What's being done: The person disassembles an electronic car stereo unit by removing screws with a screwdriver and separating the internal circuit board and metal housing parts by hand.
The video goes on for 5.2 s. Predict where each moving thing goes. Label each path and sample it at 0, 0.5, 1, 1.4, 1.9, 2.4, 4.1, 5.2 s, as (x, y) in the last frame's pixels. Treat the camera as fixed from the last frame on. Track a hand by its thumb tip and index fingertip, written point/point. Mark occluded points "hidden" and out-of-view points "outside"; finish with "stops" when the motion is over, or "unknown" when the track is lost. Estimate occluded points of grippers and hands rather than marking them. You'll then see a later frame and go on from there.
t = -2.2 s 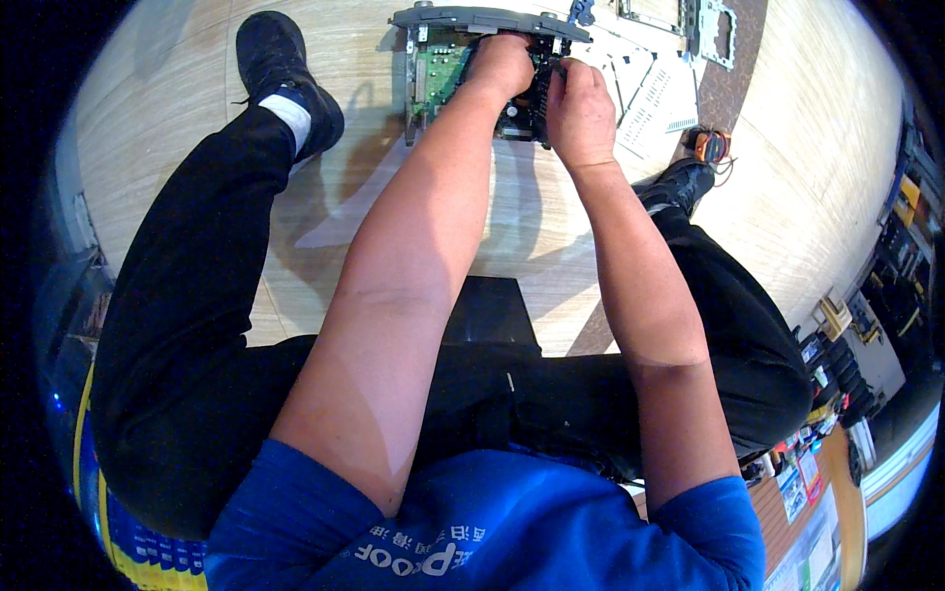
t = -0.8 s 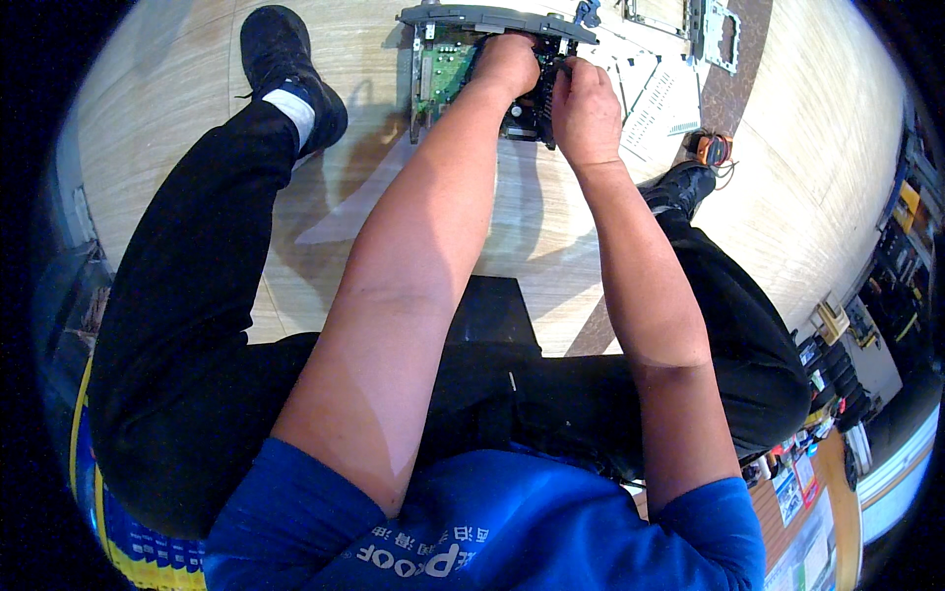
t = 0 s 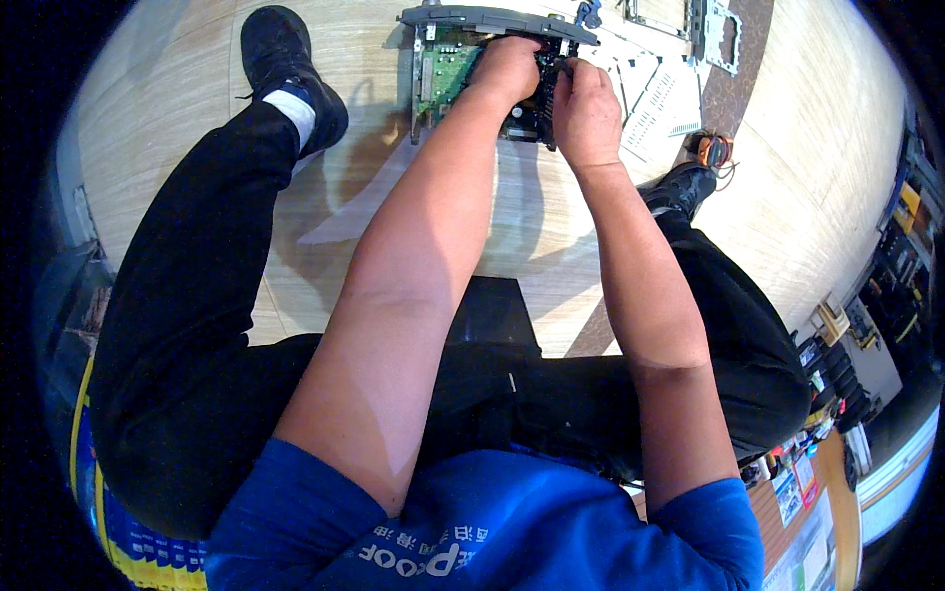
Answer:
left hand: (526, 61)/(544, 46) (529, 57)/(536, 46) (527, 58)/(532, 43) (526, 58)/(535, 43) (524, 58)/(533, 44) (529, 57)/(535, 46) (536, 58)/(535, 48) (547, 58)/(536, 50)

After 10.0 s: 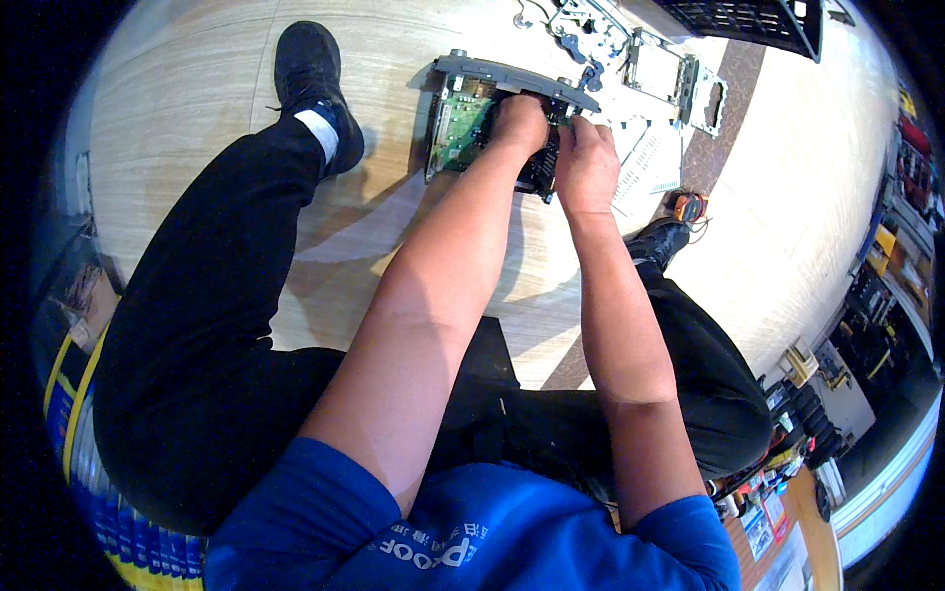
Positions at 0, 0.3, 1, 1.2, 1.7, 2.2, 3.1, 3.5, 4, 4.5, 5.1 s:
left hand: (537, 112)/(540, 107) (537, 112)/(541, 107) (546, 115)/(549, 108) (546, 115)/(546, 114) (546, 115)/(544, 120) (547, 116)/(544, 122) (543, 120)/(543, 124) (549, 119)/(548, 122) (555, 123)/(549, 128) stops
right hand: (566, 128)/(575, 124) (563, 126)/(575, 129) (563, 124)/(574, 129) (561, 123)/(579, 132) (566, 127)/(575, 133) (571, 134)/(576, 130) (577, 133)/(583, 133) (565, 119)/(581, 141) (570, 129)/(582, 133) (566, 123)/(585, 136) (568, 125)/(587, 142)

